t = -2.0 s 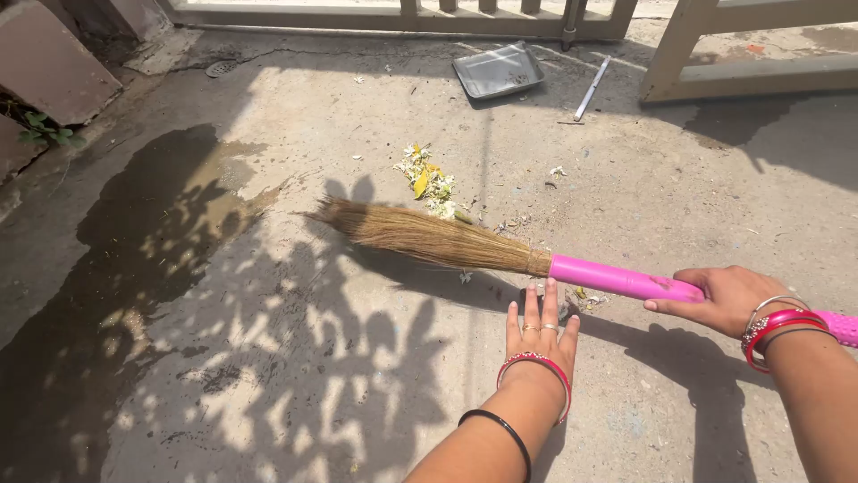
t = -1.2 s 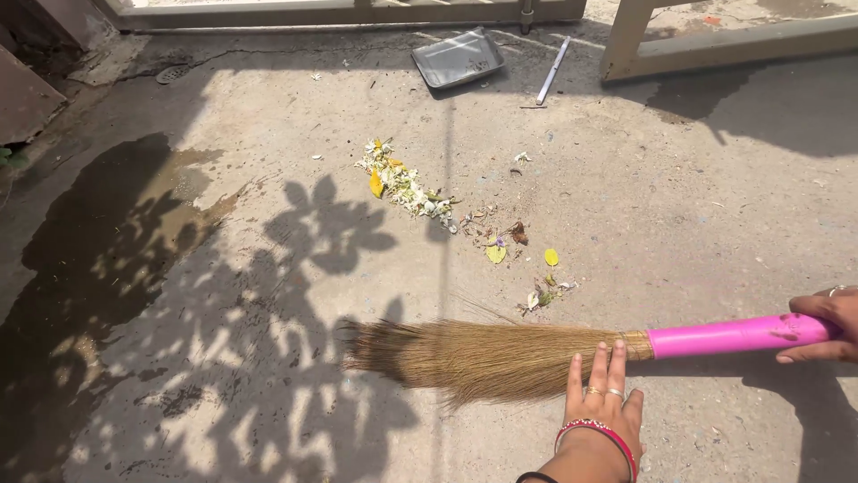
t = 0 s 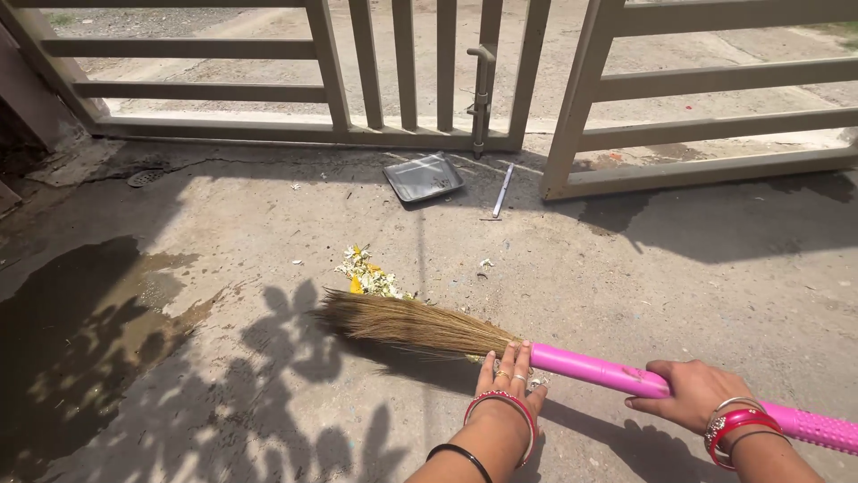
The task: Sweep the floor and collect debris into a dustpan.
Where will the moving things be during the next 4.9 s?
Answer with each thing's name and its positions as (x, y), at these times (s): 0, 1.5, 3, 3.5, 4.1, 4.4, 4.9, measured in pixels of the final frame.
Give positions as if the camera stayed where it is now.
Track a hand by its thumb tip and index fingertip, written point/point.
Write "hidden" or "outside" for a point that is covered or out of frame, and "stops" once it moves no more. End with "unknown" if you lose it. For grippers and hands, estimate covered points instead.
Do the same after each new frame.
grass broom with pink handle: (552, 360) (561, 286) (538, 270) (526, 289) (494, 245) (483, 226) (488, 228)
left hand: (540, 430)/(543, 385) (557, 353)/(575, 315) (528, 322)/(565, 300) (455, 223)/(451, 195) (411, 218)/(416, 208) (411, 223)/(416, 216) (413, 223)/(416, 200)
right hand: (627, 406)/(651, 392) (609, 335)/(635, 331) (555, 317)/(580, 306) (524, 358)/(549, 353) (481, 296)/(505, 301) (472, 275)/(490, 279) (477, 279)/(494, 280)

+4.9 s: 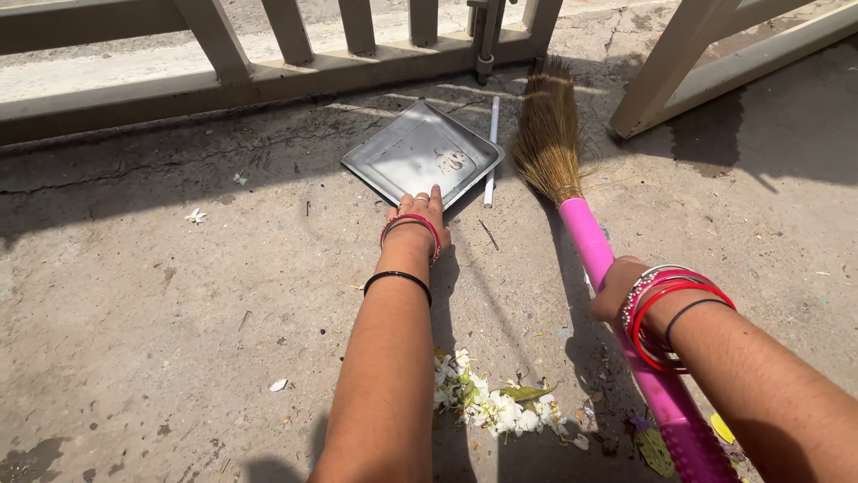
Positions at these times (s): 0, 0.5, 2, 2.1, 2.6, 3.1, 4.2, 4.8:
grass broom with pink handle: (579, 219) (586, 224) (701, 244) (702, 244) (640, 221) (641, 214) (517, 197) (470, 211)
gray metal dustpan: (422, 156) (456, 231) (459, 268) (464, 271) (477, 234) (487, 232) (342, 343) (340, 332)
left hand: (447, 234)/(432, 189) (407, 274)/(409, 255) (388, 254)/(357, 261) (399, 263)/(367, 267) (411, 244)/(380, 251) (412, 242)/(382, 249) (243, 408)/(235, 411) (249, 406)/(242, 402)
right hand: (596, 311)/(615, 301) (608, 323)/(637, 292) (785, 315)/(777, 262) (797, 323)/(780, 265) (739, 288)/(701, 232) (740, 276)/(699, 220) (612, 235)/(580, 196) (574, 248)/(528, 209)

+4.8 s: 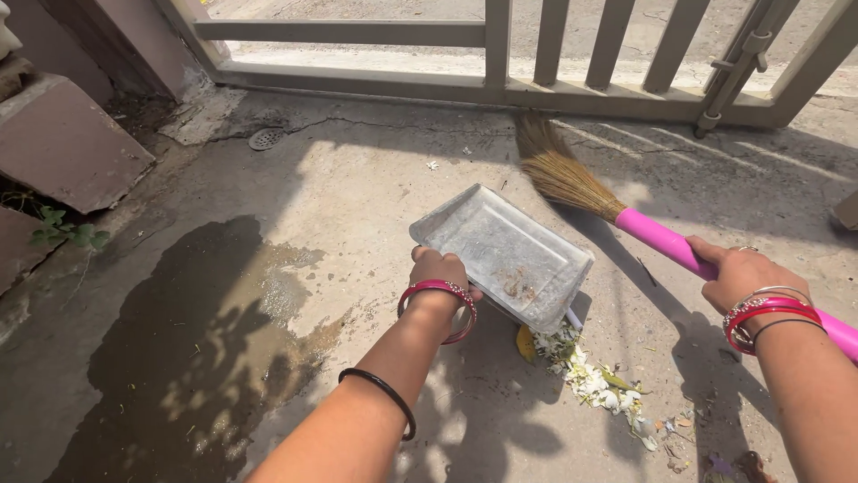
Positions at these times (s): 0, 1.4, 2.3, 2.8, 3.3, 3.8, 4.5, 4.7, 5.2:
grass broom with pink handle: (637, 225) (618, 246) (432, 286) (441, 291) (471, 285) (512, 295) (569, 271) (591, 249) (603, 244)
gray metal dustpan: (503, 256) (484, 245) (486, 199) (438, 196) (456, 202) (492, 206) (490, 202) (496, 197) (495, 175)
left hand: (443, 259)/(435, 262) (421, 258)/(409, 253) (442, 218)/(431, 218) (372, 207)/(372, 210) (390, 216)/(392, 214) (425, 222)/(427, 220) (426, 216)/(427, 213) (434, 211)/(429, 214) (429, 190)/(426, 191)
right hand: (726, 291)/(694, 244) (717, 300)/(673, 255) (439, 348)/(461, 305) (427, 352)/(460, 325) (447, 330)/(478, 312) (494, 309)/(517, 291) (575, 319)/(585, 274) (604, 306)/(593, 247) (648, 327)/(647, 270)

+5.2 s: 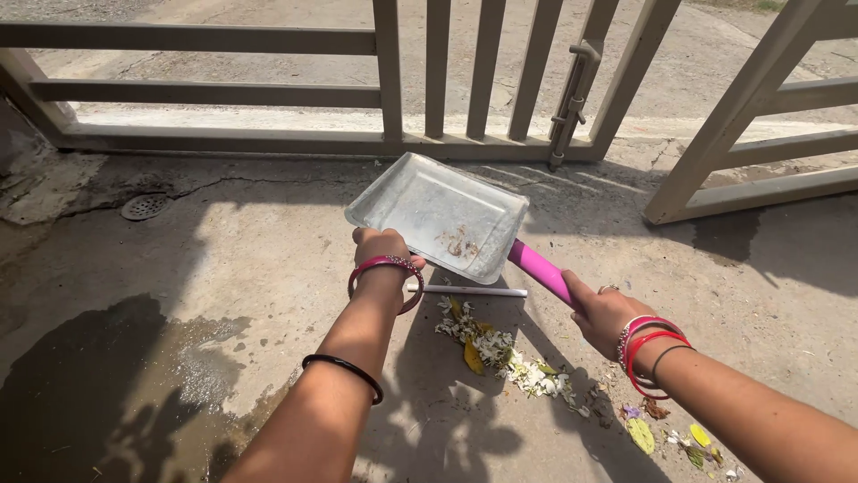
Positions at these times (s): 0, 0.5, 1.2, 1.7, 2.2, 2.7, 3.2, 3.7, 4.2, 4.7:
grass broom with pink handle: (528, 260) (578, 271) (548, 239) (573, 242) (547, 285) (548, 310) (556, 306) (611, 345) (645, 339) (697, 347)
gray metal dustpan: (438, 217) (392, 252) (419, 267) (414, 257) (415, 236) (438, 239) (434, 247) (441, 276) (444, 295) (443, 314)
pile of white flowers and yellow leaves: (503, 356) (503, 356) (503, 356) (503, 356) (503, 356) (503, 356) (503, 356) (536, 377) (543, 376) (512, 310)
left hand: (384, 237)/(377, 239) (337, 275)/(325, 271) (366, 275)/(357, 273) (361, 270)/(353, 267) (355, 246)/(350, 245) (378, 246)/(371, 243) (372, 248)/(368, 245) (371, 270)/(366, 262) (376, 271)/(372, 271) (378, 282)/(378, 285)
right hand: (576, 318)/(564, 275) (649, 320)/(620, 282) (618, 272)/(584, 243) (649, 273)/(618, 245) (622, 335)/(607, 293) (609, 351)/(600, 316) (622, 348)/(608, 313) (699, 383)/(668, 342) (750, 379)/(714, 336) (820, 371)/(769, 335)

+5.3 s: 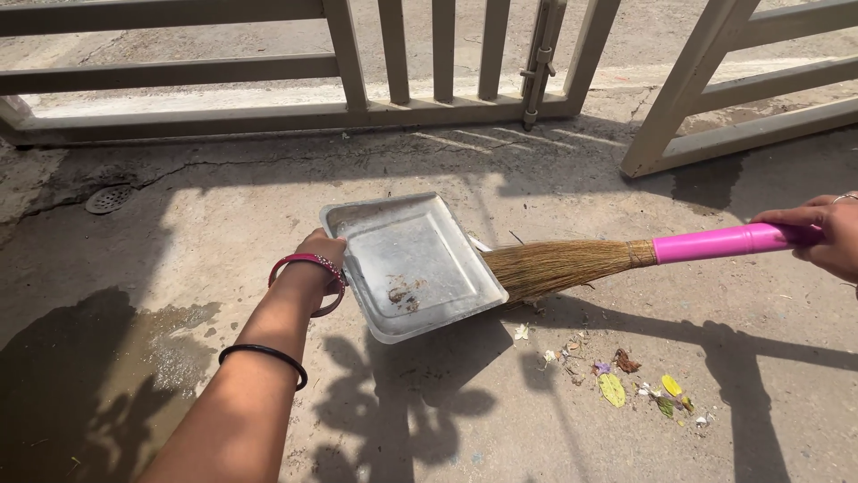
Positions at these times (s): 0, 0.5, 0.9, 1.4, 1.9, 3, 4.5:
grass broom with pink handle: (673, 248) (630, 197) (616, 216) (589, 230) (540, 251) (555, 374) (619, 404)
gray metal dustpan: (412, 266) (450, 234) (482, 237) (477, 227) (459, 231) (437, 289) (490, 311)
left hand: (342, 239)/(340, 241) (369, 207)/(364, 205) (400, 205)/(394, 205) (417, 176)/(412, 187) (415, 175)/(409, 173) (384, 246)/(378, 245) (449, 277)/(439, 268)
right hand: (797, 254)/(759, 224) (750, 154)/(709, 139) (720, 165)/(707, 178) (682, 226)/(679, 228) (619, 280)/(631, 276) (540, 442)/(567, 449) (610, 482)/outside

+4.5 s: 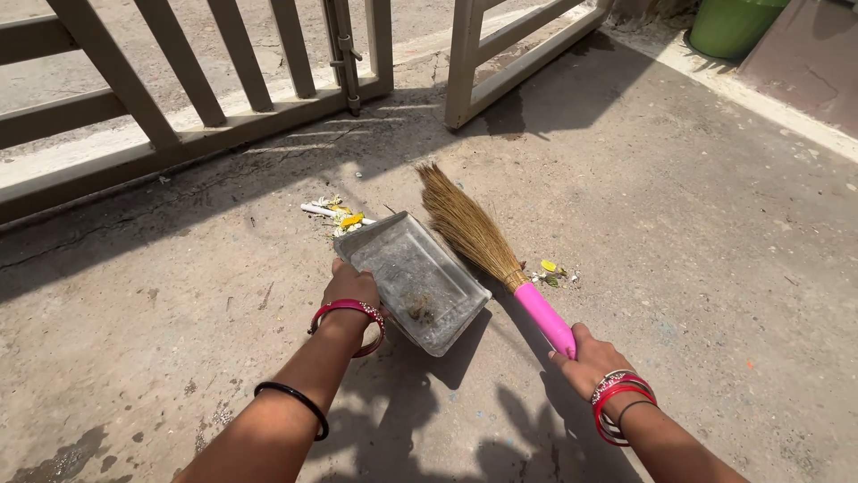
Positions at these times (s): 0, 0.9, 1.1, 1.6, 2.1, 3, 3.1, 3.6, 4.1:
grass broom with pink handle: (532, 301) (541, 346) (566, 345) (561, 346) (574, 305) (562, 288) (551, 280) (585, 298) (529, 337)
gray metal dustpan: (414, 282) (464, 300) (431, 297) (416, 295) (427, 274) (428, 293) (426, 293) (439, 294) (409, 263)
left hand: (368, 269)/(353, 268) (420, 285)/(400, 283) (387, 283)/(366, 280) (370, 285)/(352, 280) (372, 266)/(361, 266) (354, 282)/(352, 282) (354, 280)/(351, 280) (361, 279)/(364, 281) (335, 261)/(334, 261)
right hand: (552, 355)/(574, 348) (543, 398)/(565, 385) (566, 404)/(592, 396) (558, 408)/(584, 400) (599, 367)/(616, 349) (625, 300)/(611, 290) (613, 291)/(600, 280) (653, 312)/(632, 299) (586, 343)/(567, 321)

